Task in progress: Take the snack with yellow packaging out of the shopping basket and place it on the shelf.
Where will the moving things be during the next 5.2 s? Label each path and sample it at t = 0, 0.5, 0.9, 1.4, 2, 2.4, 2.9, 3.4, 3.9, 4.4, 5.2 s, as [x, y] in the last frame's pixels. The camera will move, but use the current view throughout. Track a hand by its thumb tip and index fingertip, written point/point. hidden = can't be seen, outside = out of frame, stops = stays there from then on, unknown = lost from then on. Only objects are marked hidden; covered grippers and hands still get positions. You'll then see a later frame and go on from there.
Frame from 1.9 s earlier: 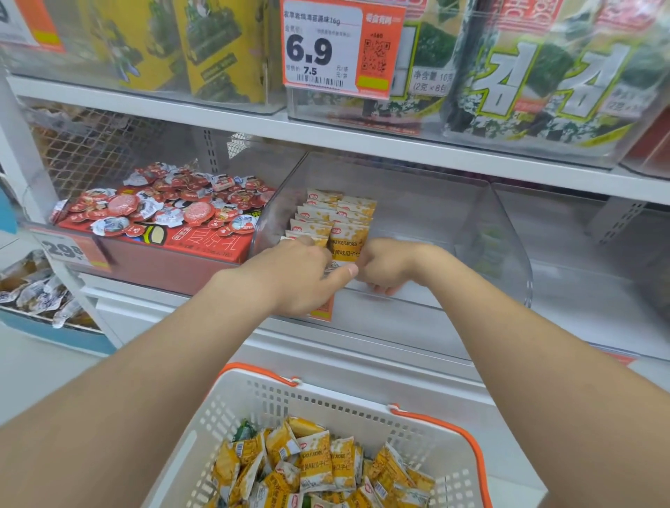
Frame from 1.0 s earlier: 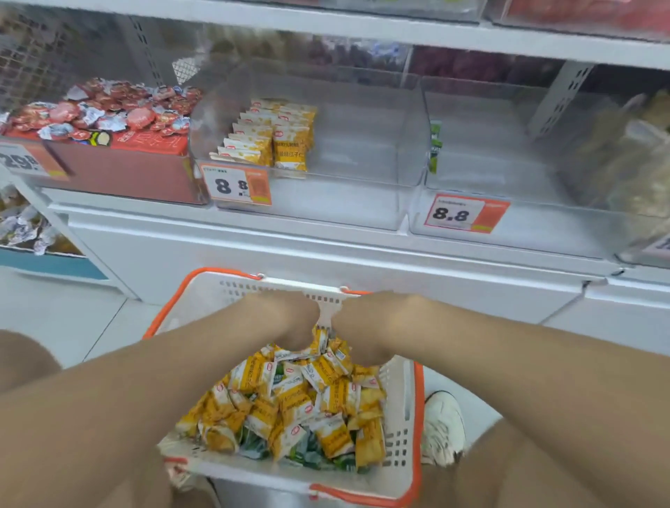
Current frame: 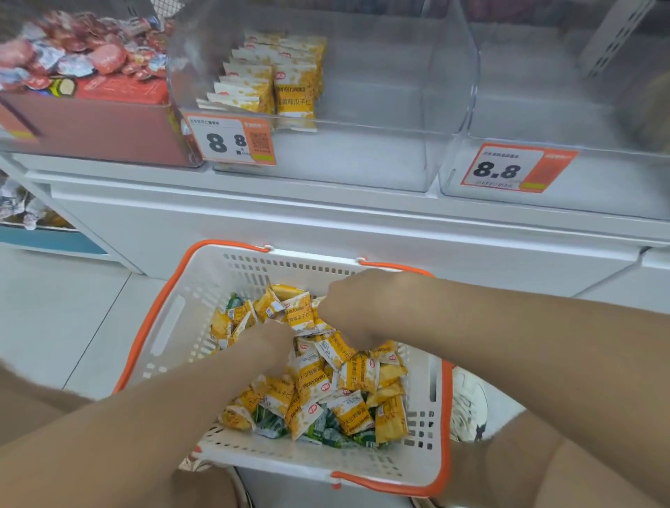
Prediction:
yellow snack packet: hidden [353, 233] [351, 200] [335, 58] [288, 96] [290, 99] [283, 92] [293, 101] stops
yellow snack packet: [335, 349] [335, 349] [335, 349] [335, 349] [335, 349] [335, 349] [335, 349] [335, 349] [335, 349] [342, 330] [354, 295]
left hand: [280, 365]/[277, 345] [367, 250]/[351, 226] [357, 235]/[336, 194] [322, 174]/[282, 106] [278, 89]/[260, 115] [275, 91]/[266, 119] [274, 94]/[252, 93] [287, 212]/[286, 204] [321, 365]/[317, 361] [324, 383]/[359, 347] [347, 270]/[349, 282]
right hand: [358, 316]/[361, 324] [364, 232]/[361, 218] [360, 183]/[354, 175] [329, 64]/[332, 58] [271, 110]/[297, 109] [295, 99]/[310, 84] [298, 116]/[308, 126] [294, 216]/[309, 210] [392, 335]/[382, 334] [398, 321]/[386, 322] [404, 283]/[365, 247]

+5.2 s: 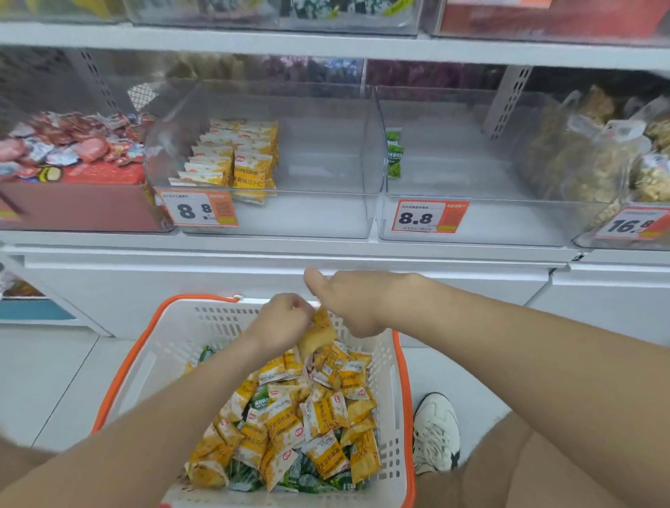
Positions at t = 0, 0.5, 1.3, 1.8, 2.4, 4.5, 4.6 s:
yellow snack packet: [317, 333] [297, 255] [280, 178] [256, 173] [247, 168] [241, 176] [241, 176]
left hand: [306, 310]/[308, 321] [281, 228]/[296, 250] [282, 209]/[262, 176] [225, 175]/[221, 196] [216, 166]/[217, 191] unknown
right hand: [353, 316]/[317, 288] [298, 259]/[303, 248] [277, 177]/[280, 173] [248, 182]/[271, 171] [242, 178]/[257, 165] unknown

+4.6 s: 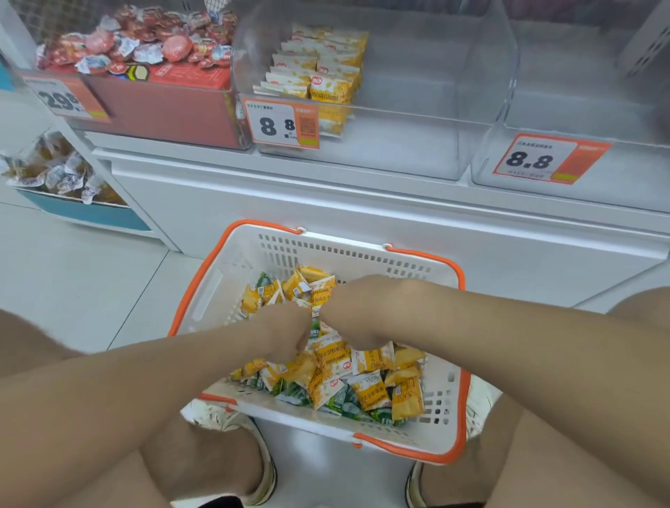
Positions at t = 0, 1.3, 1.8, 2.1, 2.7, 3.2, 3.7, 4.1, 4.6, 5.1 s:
yellow snack packet: hidden [355, 170] [367, 51] [344, 106] [329, 113] [327, 104] stops
yellow snack packet: hidden [333, 354] [333, 354] [333, 354] [333, 354] [333, 354] [333, 354] [345, 325] [365, 280] [390, 223]
left hand: [291, 346]/[296, 354] [340, 134]/[339, 142] [284, 109]/[299, 93] [284, 108]/[290, 104] [288, 110]/[284, 116] [302, 124]/[296, 116] [302, 343]/[299, 347] [312, 367]/[347, 348] [338, 352]/[336, 334] [394, 245]/[379, 215]
right hand: [357, 317]/[360, 326] [361, 165]/[356, 160] [355, 51]/[369, 28] [335, 110]/[346, 96] [320, 113]/[345, 98] [358, 78]/[343, 68] [391, 328]/[385, 323] [388, 316]/[391, 318] [388, 303]/[381, 297] [415, 219]/[411, 215]

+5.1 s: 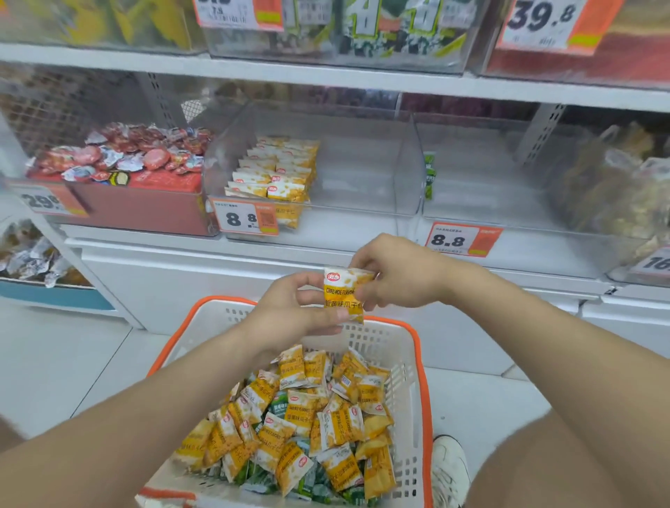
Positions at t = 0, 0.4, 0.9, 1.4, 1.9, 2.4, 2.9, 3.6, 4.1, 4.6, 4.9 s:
yellow snack packet: [344, 294] [326, 259] [311, 176] [283, 208] [280, 203] [282, 204] [282, 204] [282, 204] [282, 204] hidden hidden
yellow snack packet: [335, 426] [335, 426] [335, 426] [335, 426] [335, 426] [335, 426] [335, 426] [353, 370] [367, 325] [329, 203] [313, 165]
left hand: [344, 318]/[331, 291] [324, 278]/[314, 253] [246, 223]/[248, 189] [252, 218]/[265, 193] [256, 224]/[262, 195] [281, 281]/[279, 276] [310, 411]/[315, 412] [333, 448]/[340, 395] [379, 352]/[370, 325] [327, 231]/[312, 211] [236, 185]/[257, 180]
right hand: [359, 294]/[356, 290] [328, 261]/[330, 252] [309, 176]/[311, 161] [287, 210]/[292, 204] [272, 203]/[297, 195] [295, 286]/[298, 277] [373, 386]/[375, 390] [380, 380]/[376, 383] [385, 330]/[389, 315] [320, 206]/[331, 201] [316, 163]/[305, 144]

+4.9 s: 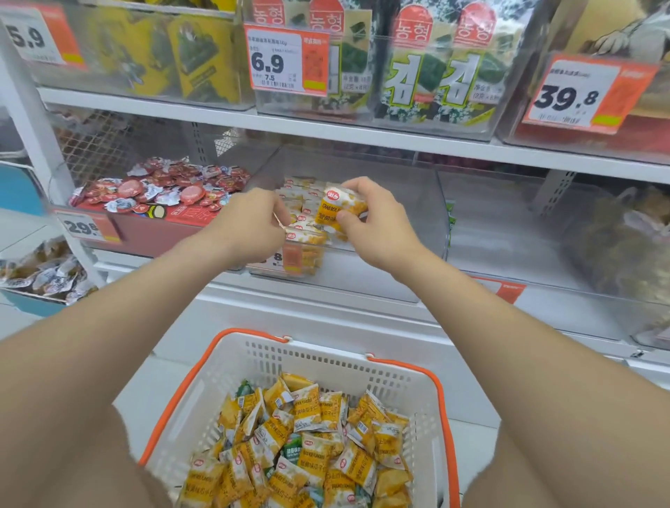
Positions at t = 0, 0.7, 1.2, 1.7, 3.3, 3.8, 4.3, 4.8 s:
yellow snack packet: [339, 209] [304, 237] [305, 244] [303, 246] [309, 248] stops
yellow snack packet: outside outside outside outside outside [326, 495] [348, 471] [367, 296]
left hand: [268, 228]/[288, 224] [285, 210]/[299, 212] [284, 233]/[295, 231] [278, 217]/[304, 226] unknown
right hand: [346, 212]/[337, 194] [307, 245]/[314, 244] [308, 247]/[315, 240] [297, 262]/[316, 247] unknown

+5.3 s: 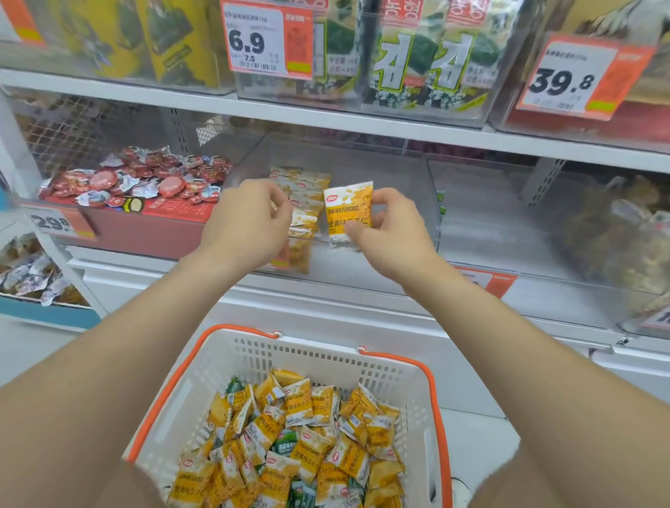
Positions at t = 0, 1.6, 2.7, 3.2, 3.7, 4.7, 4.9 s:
yellow snack packet: [349, 214] [343, 186] stops
yellow snack packet: outside outside outside [378, 505] [364, 478] [345, 268] [348, 231]
left hand: [287, 203]/[289, 215] [320, 211]/[316, 228] unknown

